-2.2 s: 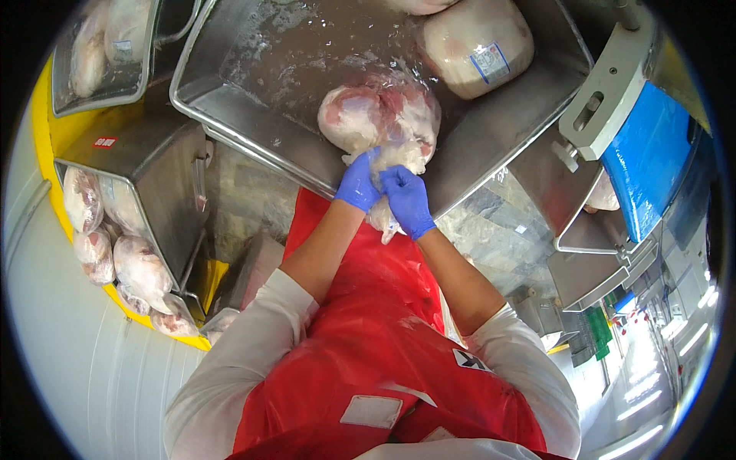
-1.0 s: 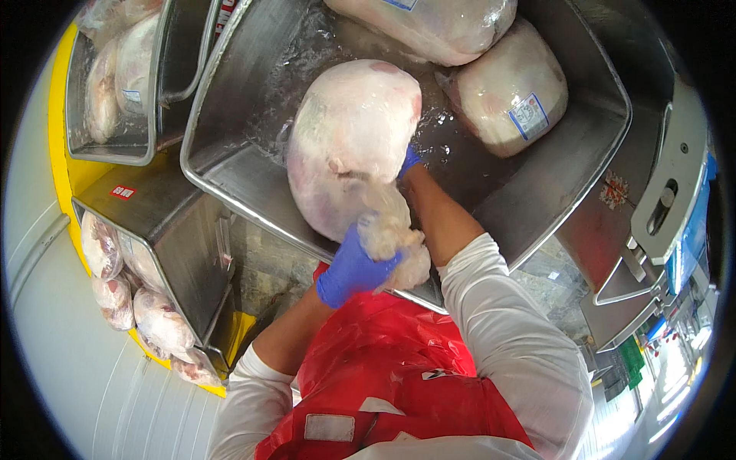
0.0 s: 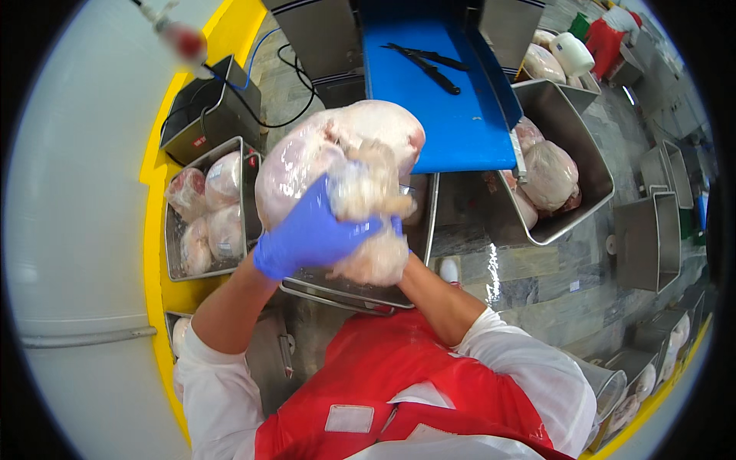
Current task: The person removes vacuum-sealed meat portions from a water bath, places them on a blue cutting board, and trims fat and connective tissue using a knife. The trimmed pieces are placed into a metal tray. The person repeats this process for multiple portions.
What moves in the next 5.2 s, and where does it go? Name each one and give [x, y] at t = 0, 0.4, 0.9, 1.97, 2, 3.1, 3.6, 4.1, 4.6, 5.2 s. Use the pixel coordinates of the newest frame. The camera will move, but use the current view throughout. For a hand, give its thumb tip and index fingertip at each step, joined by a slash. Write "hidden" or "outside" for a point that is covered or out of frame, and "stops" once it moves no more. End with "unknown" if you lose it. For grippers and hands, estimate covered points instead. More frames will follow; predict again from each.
large raw pork leg: [333, 155] [430, 114] [427, 133] [438, 134] [439, 132] [441, 126] [437, 127] [420, 145] [430, 141] [440, 139]
clear plastic meat wrapping: [370, 207] [435, 95] [424, 72] [380, 89] [381, 86] [375, 100] [340, 91] [350, 84] [356, 83] [371, 77]
long black-handled knife: [428, 70] [428, 70] [428, 70] [428, 70] [428, 70] [428, 70] [428, 70] [428, 70] [417, 66] [498, 49]
left hand: [374, 225]/[378, 186] [441, 82]/[434, 65] [437, 64]/[420, 55] [388, 99]/[371, 74] [389, 99]/[369, 76] [383, 104]/[366, 93] [357, 92]/[343, 86] [364, 86]/[352, 78] [371, 86]/[354, 78] [386, 80]/[365, 73]
right hand: [385, 196]/[346, 197] [418, 171]/[372, 187] [501, 139]/[493, 146] [457, 103]/[457, 106] [455, 101]/[456, 104] [440, 129]/[419, 98] [473, 149]/[457, 105] [474, 107]/[462, 94] [435, 86]/[439, 77] [534, 49]/[516, 40]

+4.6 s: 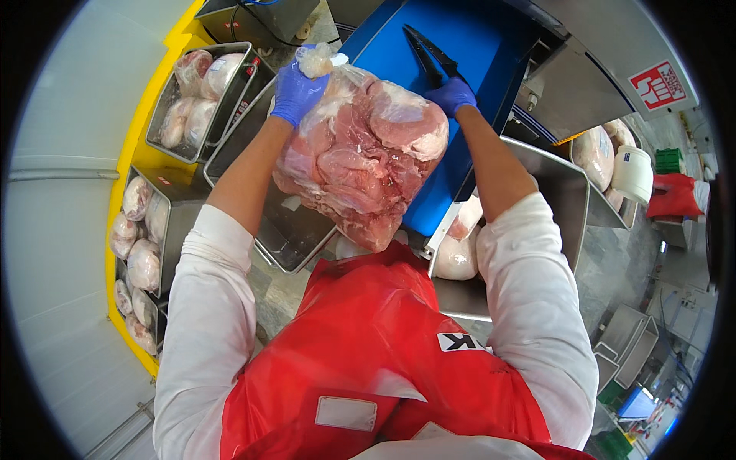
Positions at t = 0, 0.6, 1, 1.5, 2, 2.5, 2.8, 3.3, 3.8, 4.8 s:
large raw pork leg: [360, 155] [369, 160] [373, 166] [372, 169] [382, 156] [363, 178] [371, 174] [354, 140] [371, 164] [384, 159]
clear plastic meat wrapping: [316, 61] [336, 60] [350, 61] [311, 80] [286, 96] [256, 132] [270, 135] [239, 137] [304, 102] [325, 109]
long black-handled knife: [428, 64] [469, 108] [449, 74] [438, 134] [424, 127] [467, 222] [459, 197] [449, 247] [438, 214] [340, 239]
left hand: [329, 70]/[319, 53] [347, 70]/[335, 52] [360, 72]/[350, 57] [327, 85]/[318, 72] [303, 97]/[293, 90] [274, 129]/[267, 119] [280, 128]/[276, 124] [252, 127]/[255, 123] [313, 120]/[317, 88] [329, 121]/[329, 104]
right hand: [428, 97]/[447, 89] [524, 142]/[512, 112] [502, 69]/[479, 55] [480, 186]/[474, 153] [462, 176]/[457, 146] [497, 282]/[506, 252] [470, 238]/[477, 212] [472, 301]/[484, 276] [471, 279]/[479, 249] [401, 320]/[391, 272]

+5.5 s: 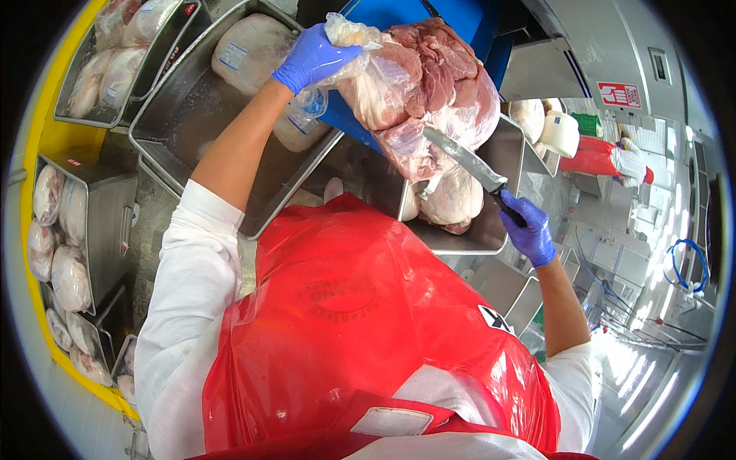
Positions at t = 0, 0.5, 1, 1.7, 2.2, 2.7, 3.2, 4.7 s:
large raw pork leg: [423, 94] [420, 95] [424, 94] [435, 82] [429, 59] [428, 36] [445, 80] [397, 127]
clear plastic meat wrapping: [348, 37] [345, 33] [353, 55] [358, 39] [354, 23] [442, 115] [518, 99] [349, 10]
long black-handled knife: [477, 169] [519, 191] [491, 179] [486, 159] [502, 125] [550, 147] [501, 222] [540, 149]
left hand: [361, 52]/[353, 39] [358, 44]/[352, 31] [362, 65]/[353, 52] [373, 51]/[362, 39] [367, 36]/[353, 22] [456, 127]/[444, 110] [504, 99]/[510, 82] [364, 11]/[350, 5]
right hand: [501, 215]/[502, 193] [548, 261]/[553, 228] [524, 227]/[515, 193] [515, 200]/[513, 179] [531, 164]/[530, 139] [550, 206]/[563, 191] [490, 256]/[501, 247] [564, 198]/[561, 167]

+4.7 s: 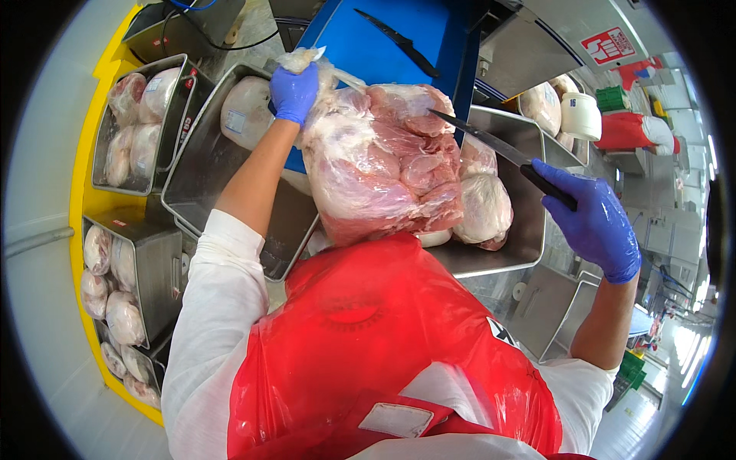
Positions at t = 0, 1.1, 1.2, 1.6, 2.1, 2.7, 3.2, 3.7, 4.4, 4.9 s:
large raw pork leg: [382, 161] [336, 136] [331, 143] [337, 153] [348, 159] [337, 156] [333, 149] [345, 153] [343, 156] [337, 143]
clear plastic meat wrapping: [301, 63] [320, 36] [313, 37] [317, 47] [312, 56] [314, 50] [305, 49] [312, 53] [307, 53] [307, 44]
long black-handled knife: [506, 151] [492, 198] [490, 195] [540, 183] [467, 112] [442, 169] [468, 163] [493, 124] [449, 167] [438, 165]
left hand: [313, 61]/[303, 58] [338, 47]/[314, 31] [333, 48]/[307, 36] [335, 57]/[320, 47] [333, 65]/[322, 58] [327, 60]/[316, 50] [321, 60]/[310, 52] [325, 61]/[313, 52] [318, 61]/[310, 54] [316, 52]/[305, 44]
right hand: [550, 202]/[537, 164] [535, 243]/[525, 212] [536, 241]/[526, 209] [568, 228]/[561, 191] [527, 142]/[498, 114] [459, 215]/[463, 185] [503, 214]/[499, 184] [542, 157]/[528, 132] [462, 211]/[469, 184] [442, 207]/[453, 186]

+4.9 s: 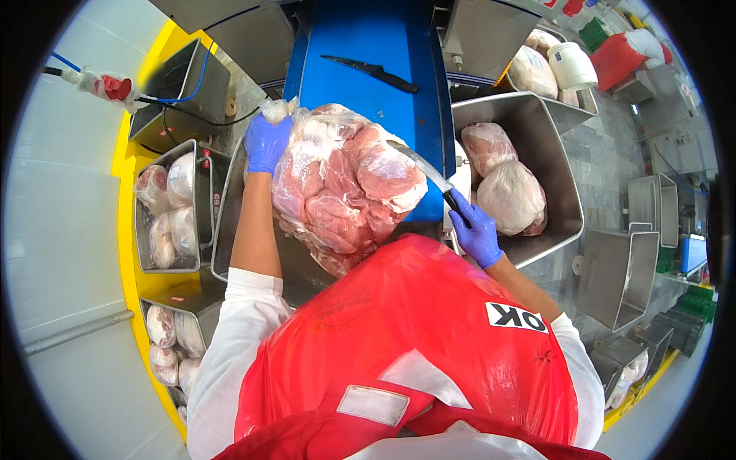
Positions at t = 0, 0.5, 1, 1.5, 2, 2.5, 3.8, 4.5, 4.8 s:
clear plastic meat wrapping: [279, 110] [299, 98] [363, 53] [366, 50] [288, 101] [288, 112] [220, 112] [298, 86] [216, 177]
long black-handled knife: [435, 176] [445, 160] [443, 170] [457, 168] [451, 141] [440, 170] [440, 173] [449, 190] [413, 148]
left hand: [289, 115]/[279, 110] [287, 86]/[292, 81] [376, 41]/[366, 39] [383, 32]/[374, 28] [297, 96]/[302, 89] [288, 105]/[293, 105] [215, 95]/[209, 94] [304, 95]/[289, 77] [197, 160]/[200, 150]
right hand: [452, 214]/[454, 191] [470, 196]/[464, 172] [467, 208]/[464, 183] [499, 208]/[492, 181] [500, 164]/[482, 141] [459, 198]/[448, 168] [465, 215]/[461, 186] [486, 232]/[482, 202] [431, 202]/[437, 174]

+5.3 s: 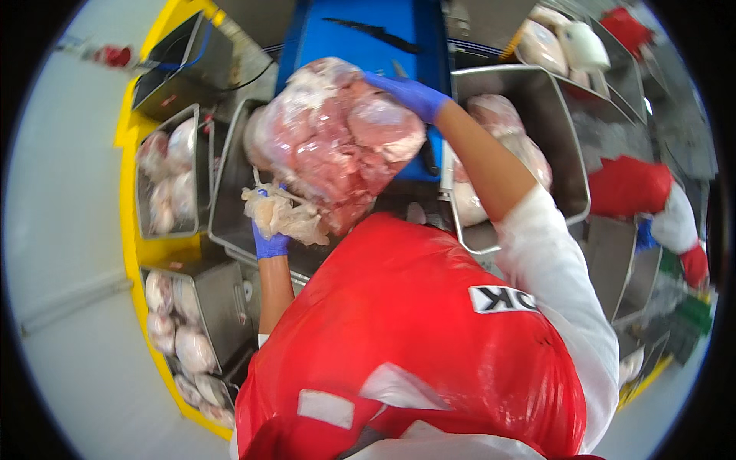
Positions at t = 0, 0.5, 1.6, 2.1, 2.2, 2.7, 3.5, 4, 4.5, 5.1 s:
large raw pork leg: [336, 140] [328, 154] [552, 152] [494, 198] stops
clear plastic meat wrapping: [284, 215] [274, 210] [498, 171] [378, 278] [404, 279] [554, 371] hidden hidden hidden hidden
left hand: [258, 199]/[266, 197] [276, 181]/[282, 175] [503, 144]/[488, 134] [367, 248]/[373, 248] [390, 249]/[406, 253] [529, 379]/[542, 367] [382, 352]/[374, 348] [359, 383]/[359, 386] [294, 350]/[297, 350] [249, 276]/[246, 274]
right hand: [370, 76]/[361, 86] [361, 91]/[345, 111] [616, 159]/[604, 139] [488, 258]/[477, 247] [482, 273]/[458, 258] [542, 384]/[550, 367] [527, 325]/[528, 323] [497, 247]/[500, 250] [444, 263]/[451, 264] [352, 233]/[361, 207]

